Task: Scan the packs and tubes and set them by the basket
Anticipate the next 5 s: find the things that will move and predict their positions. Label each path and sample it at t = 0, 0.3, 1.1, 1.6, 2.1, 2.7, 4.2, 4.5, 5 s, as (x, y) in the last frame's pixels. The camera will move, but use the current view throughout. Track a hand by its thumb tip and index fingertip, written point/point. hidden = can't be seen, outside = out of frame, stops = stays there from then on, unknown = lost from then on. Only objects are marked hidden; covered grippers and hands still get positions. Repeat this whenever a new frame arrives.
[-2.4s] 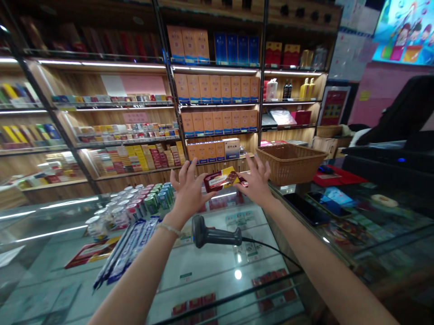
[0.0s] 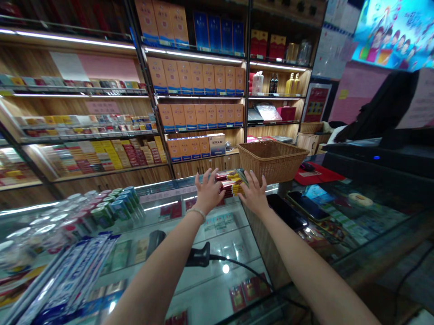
red and yellow chocolate pack: (229, 179) (229, 180) (229, 189) stops
red and yellow chocolate pack: (17, 287) (17, 287) (17, 287) (17, 287) (17, 287) (17, 287) (40, 292) (43, 292) (48, 289)
left hand: (223, 191)/(221, 189) (224, 192)/(222, 189) (222, 199)/(218, 177) (201, 193)/(195, 171) (152, 209)/(146, 184) (103, 237)/(98, 210) outside outside/(2, 294) outside
right hand: (239, 193)/(239, 184) (239, 193)/(240, 184) (233, 198)/(233, 180) (218, 196)/(218, 177) (179, 205)/(177, 184) (142, 231)/(146, 203) outside/(36, 272) outside/(51, 274) (19, 324)/(58, 283)

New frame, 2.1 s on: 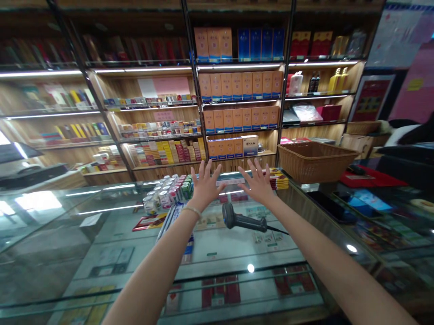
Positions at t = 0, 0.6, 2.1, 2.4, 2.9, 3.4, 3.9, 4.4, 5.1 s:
red and yellow chocolate pack: (150, 222) (150, 222) (160, 225) (159, 226) (160, 225) (156, 214) (178, 200) (213, 188) (226, 190)
left hand: (225, 183)/(220, 166) (201, 195)/(197, 178) (148, 228)/(144, 216) (151, 235)/(147, 220) (150, 236)/(145, 224) (150, 227)/(136, 213) (173, 211)/(159, 197) (209, 197)/(196, 183) (220, 197)/(211, 181)
right hand: (240, 183)/(239, 168) (222, 195)/(223, 178) (149, 228)/(163, 211) (155, 235)/(166, 216) (159, 236)/(169, 221) (159, 222)/(162, 205) (182, 207)/(185, 191) (219, 195)/(222, 178) (231, 196)/(234, 181)

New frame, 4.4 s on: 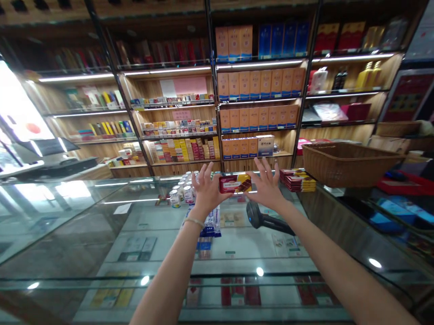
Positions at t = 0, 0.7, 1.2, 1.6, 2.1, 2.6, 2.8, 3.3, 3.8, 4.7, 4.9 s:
red and yellow chocolate pack: (235, 184) (251, 185) (251, 191) (249, 185) (262, 195) (256, 185) (256, 186) (252, 185) (240, 183) stops
dark grey barcode scanner: (267, 220) (267, 220) (267, 220) (267, 220) (267, 220) (267, 220) (267, 220) (267, 220) (267, 220) (269, 205) (274, 197)
left hand: (234, 193)/(221, 178) (245, 193)/(236, 177) (247, 196)/(244, 181) (245, 192)/(240, 177) (257, 201)/(254, 183) (251, 198)/(238, 169) (247, 196)/(243, 173) (243, 196)/(241, 178) (236, 192)/(230, 178) stops
right hand: (244, 190)/(247, 174) (257, 193)/(260, 178) (254, 197)/(255, 181) (263, 187)/(264, 170) (256, 199)/(254, 180) (260, 193)/(264, 179) (262, 192)/(264, 177) (261, 192)/(260, 175) (253, 225)/(257, 193) (269, 216)/(263, 202) (273, 210)/(268, 203)

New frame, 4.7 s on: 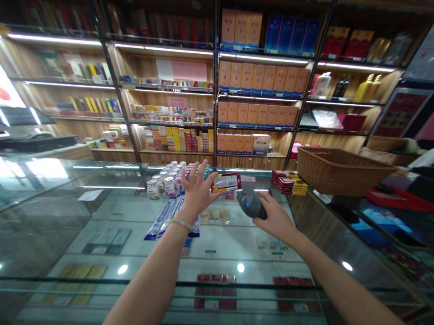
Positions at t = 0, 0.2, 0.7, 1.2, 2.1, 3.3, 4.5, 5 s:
red and yellow chocolate pack: (227, 183) (227, 183) (227, 183) (227, 183) (228, 182) (238, 187) (238, 188) (250, 196)
dark grey barcode scanner: (256, 208) (263, 200) (259, 206) (260, 203) (248, 218) (252, 226) stops
left hand: (219, 192)/(216, 176) (220, 193)/(216, 175) (219, 192)/(216, 175) (219, 192)/(216, 175) (221, 192)/(217, 175) (228, 196)/(227, 177) (240, 199)/(236, 179) (247, 204)/(247, 183)
right hand: (255, 219)/(250, 203) (260, 213)/(256, 205) (254, 218)/(250, 203) (256, 217)/(253, 204) (248, 229)/(250, 217) (250, 196)/(252, 178) (249, 196)/(251, 175) (241, 208)/(242, 183)

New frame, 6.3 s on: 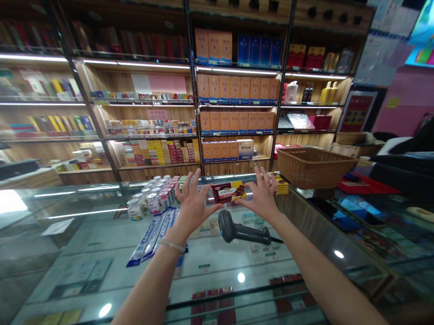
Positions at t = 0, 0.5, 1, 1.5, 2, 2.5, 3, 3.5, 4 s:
red and yellow chocolate pack: (229, 192) (236, 178) (268, 169) (277, 168) (275, 173) (276, 173) (278, 172) (275, 178) (275, 178)
left hand: (219, 203)/(212, 187) (227, 189)/(219, 177) (260, 176)/(250, 167) (270, 173)/(261, 166) (270, 179)/(262, 172) (269, 180)/(263, 170) (271, 186)/(270, 179) (270, 186)/(269, 173) (260, 183)/(256, 168)
right hand: (236, 199)/(245, 187) (246, 183)/(249, 176) (277, 173)/(277, 170) (285, 172)/(286, 168) (285, 179)/(285, 175) (283, 182)/(285, 173) (281, 185)/(284, 178) (278, 186)/(281, 174) (269, 183)/(271, 169)

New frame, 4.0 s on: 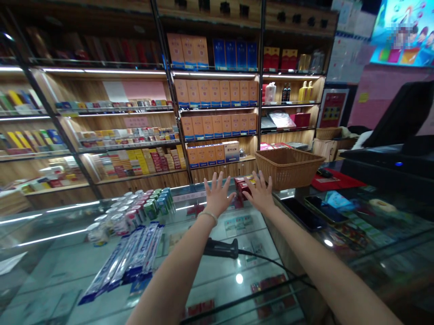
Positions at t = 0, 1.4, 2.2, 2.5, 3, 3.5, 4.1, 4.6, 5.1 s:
long blue and white candy pack: hidden hidden hidden hidden (148, 261) (148, 261) (148, 259) (145, 256) (154, 237)
left hand: (234, 193)/(230, 178) (174, 220)/(170, 202) (148, 226)/(143, 208) (125, 240)/(122, 222) (133, 265)/(128, 245) (142, 291)/(137, 277) (142, 291)/(139, 281) (139, 283)/(140, 280) (137, 265)/(136, 269)
right hand: (244, 192)/(245, 177) (198, 215)/(200, 200) (186, 220)/(189, 204) (172, 220)/(176, 206) (154, 226)/(159, 214) (153, 231)/(161, 227) (161, 227)/(162, 224) (166, 225)/(167, 222) (181, 212)/(183, 212)

